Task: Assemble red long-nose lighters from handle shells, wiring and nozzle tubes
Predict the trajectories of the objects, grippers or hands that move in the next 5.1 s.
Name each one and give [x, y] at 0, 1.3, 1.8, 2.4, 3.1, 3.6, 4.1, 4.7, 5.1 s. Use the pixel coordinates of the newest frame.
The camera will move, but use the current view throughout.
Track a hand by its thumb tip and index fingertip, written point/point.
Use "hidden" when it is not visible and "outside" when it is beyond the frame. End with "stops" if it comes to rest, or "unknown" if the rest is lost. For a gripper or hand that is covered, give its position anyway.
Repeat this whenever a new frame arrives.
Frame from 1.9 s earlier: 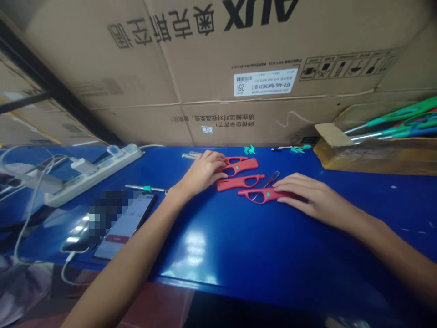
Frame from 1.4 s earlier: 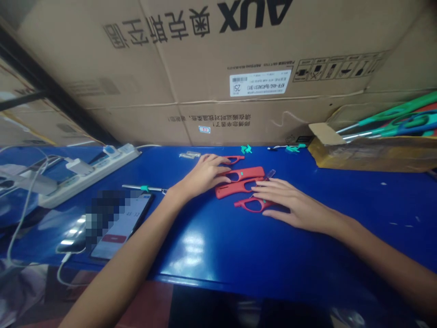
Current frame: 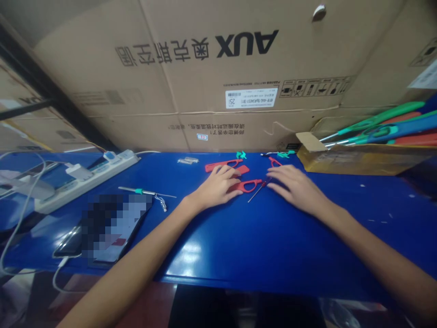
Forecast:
red handle shell with sticker: [279, 166] [286, 172] stops
red handle shell half: [239, 188] [255, 200] stops
metal nozzle tube with white wires: [147, 192] [147, 192] [151, 195] [184, 184] [241, 185] [233, 192] [233, 189] [227, 188] [228, 189]
small screwdriver with clear handle: [258, 190] [261, 181] stops
left hand: [243, 193]/[242, 184] [180, 142]/[179, 146] [158, 192]/[155, 191] [180, 184]/[187, 185] [245, 189]/[253, 182] [236, 198]/[242, 196] [238, 192]/[238, 184] [239, 191]/[230, 191] [238, 191]/[236, 189]
right hand: [268, 185]/[265, 177] [262, 197]/[253, 195] [263, 196]/[255, 193] [268, 191]/[261, 194] [262, 193]/[255, 184] [262, 197]/[254, 195] [263, 199]/[253, 193] [263, 205]/[255, 193] [266, 199]/[257, 189]

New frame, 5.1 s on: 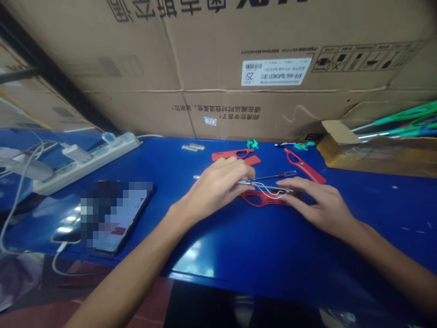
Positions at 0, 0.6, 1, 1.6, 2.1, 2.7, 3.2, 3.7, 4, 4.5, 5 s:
metal nozzle tube with white wires: [240, 182] [240, 192] [245, 185] [246, 185] [245, 185] [251, 187] [253, 191] [253, 192] [249, 192] [245, 190] [244, 189]
left hand: [252, 186]/[250, 183] [247, 199]/[245, 196] [248, 188]/[246, 190] [263, 196]/[247, 191] [262, 186]/[245, 194] [264, 194]/[270, 177] [265, 201]/[282, 184] [265, 201]/[281, 193] [263, 199]/[277, 190] [261, 198]/[272, 188] [258, 191]/[257, 197]
right hand: [284, 196]/[274, 184] [276, 203]/[266, 197] [274, 197]/[270, 193] [276, 197]/[273, 194] [277, 199]/[271, 193] [283, 194]/[271, 180] [283, 195]/[277, 189] [283, 196]/[278, 193] [282, 197]/[277, 195] [279, 198]/[277, 199] [277, 201]/[274, 202]

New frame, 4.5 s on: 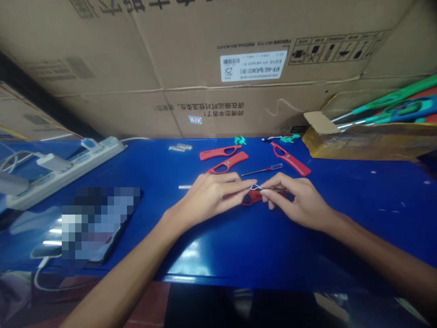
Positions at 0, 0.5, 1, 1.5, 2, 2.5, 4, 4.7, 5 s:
left hand: [246, 194]/[257, 183] [244, 187]/[244, 193] [245, 187]/[245, 188] [244, 186]/[240, 187] [244, 186]/[242, 185] [245, 188]/[250, 182] [237, 191]/[239, 190] [233, 199]/[238, 195] [230, 194]/[236, 197]
right hand: [264, 192]/[262, 193] [262, 195]/[260, 196] [259, 196]/[257, 194] [262, 195]/[251, 177] [262, 194]/[247, 179] [264, 190]/[255, 178] [260, 196]/[252, 194] [255, 198]/[248, 195] [254, 199]/[250, 197]

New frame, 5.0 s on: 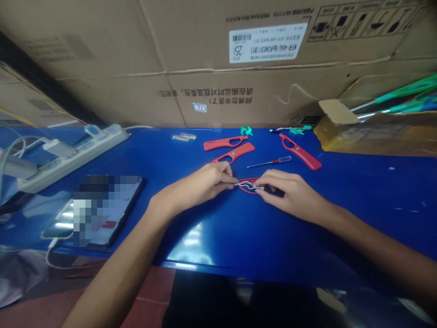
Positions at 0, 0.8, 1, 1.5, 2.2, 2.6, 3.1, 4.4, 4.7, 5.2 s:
left hand: [234, 186]/[240, 189] [235, 181]/[237, 183] [238, 183]/[242, 179] [239, 184]/[245, 183] [240, 187]/[249, 183] [240, 187]/[251, 178] [239, 186]/[248, 181] stops
right hand: [259, 191]/[254, 189] [260, 192]/[255, 184] [260, 196]/[258, 186] [265, 188]/[263, 188] [269, 186]/[266, 190] [266, 183]/[266, 186] [265, 187]/[264, 191] [273, 191]/[266, 184] [280, 188]/[268, 188] [277, 192]/[263, 189]

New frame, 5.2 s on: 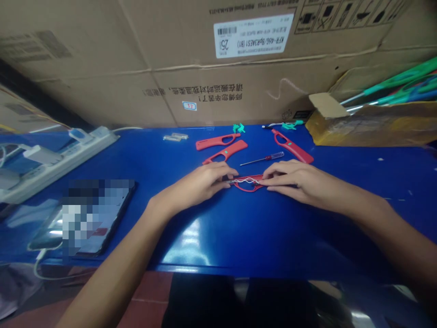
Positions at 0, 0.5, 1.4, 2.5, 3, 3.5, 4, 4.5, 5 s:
red handle shell half: [252, 182] [250, 187] [252, 188] [256, 189] [262, 196] [263, 196] [264, 199] [267, 199] [263, 197]
metal nozzle tube with white wires: [230, 181] [229, 186] [234, 186] [236, 187] [237, 190] [237, 190] [238, 192] stops
left hand: [231, 185]/[240, 180] [233, 189]/[242, 183] [243, 185]/[239, 184] [247, 187]/[239, 187] [248, 190]/[241, 190] [248, 191]/[243, 191] [250, 193]/[245, 191] [251, 194]/[245, 193] [251, 194]/[248, 193]
right hand: [269, 190]/[257, 187] [252, 191]/[247, 184] [249, 184]/[251, 186] [252, 185]/[249, 178] [266, 191]/[259, 193] [264, 191]/[265, 195] [266, 192]/[267, 193] [264, 184]/[260, 184] [260, 194]/[257, 196]

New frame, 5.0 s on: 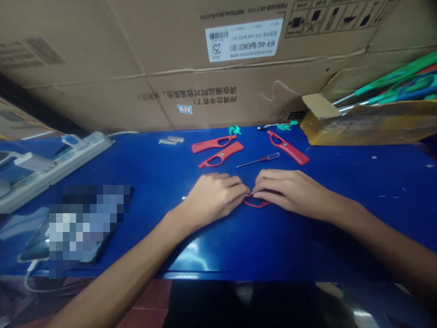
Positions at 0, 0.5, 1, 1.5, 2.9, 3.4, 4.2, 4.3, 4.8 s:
right hand: [256, 196]/[255, 197] [256, 193]/[260, 195] [257, 196]/[264, 200] [261, 193]/[262, 197] [260, 194]/[263, 196] [262, 194]/[264, 197] [264, 194]/[260, 198] [263, 192]/[261, 196] [265, 193]/[269, 199]

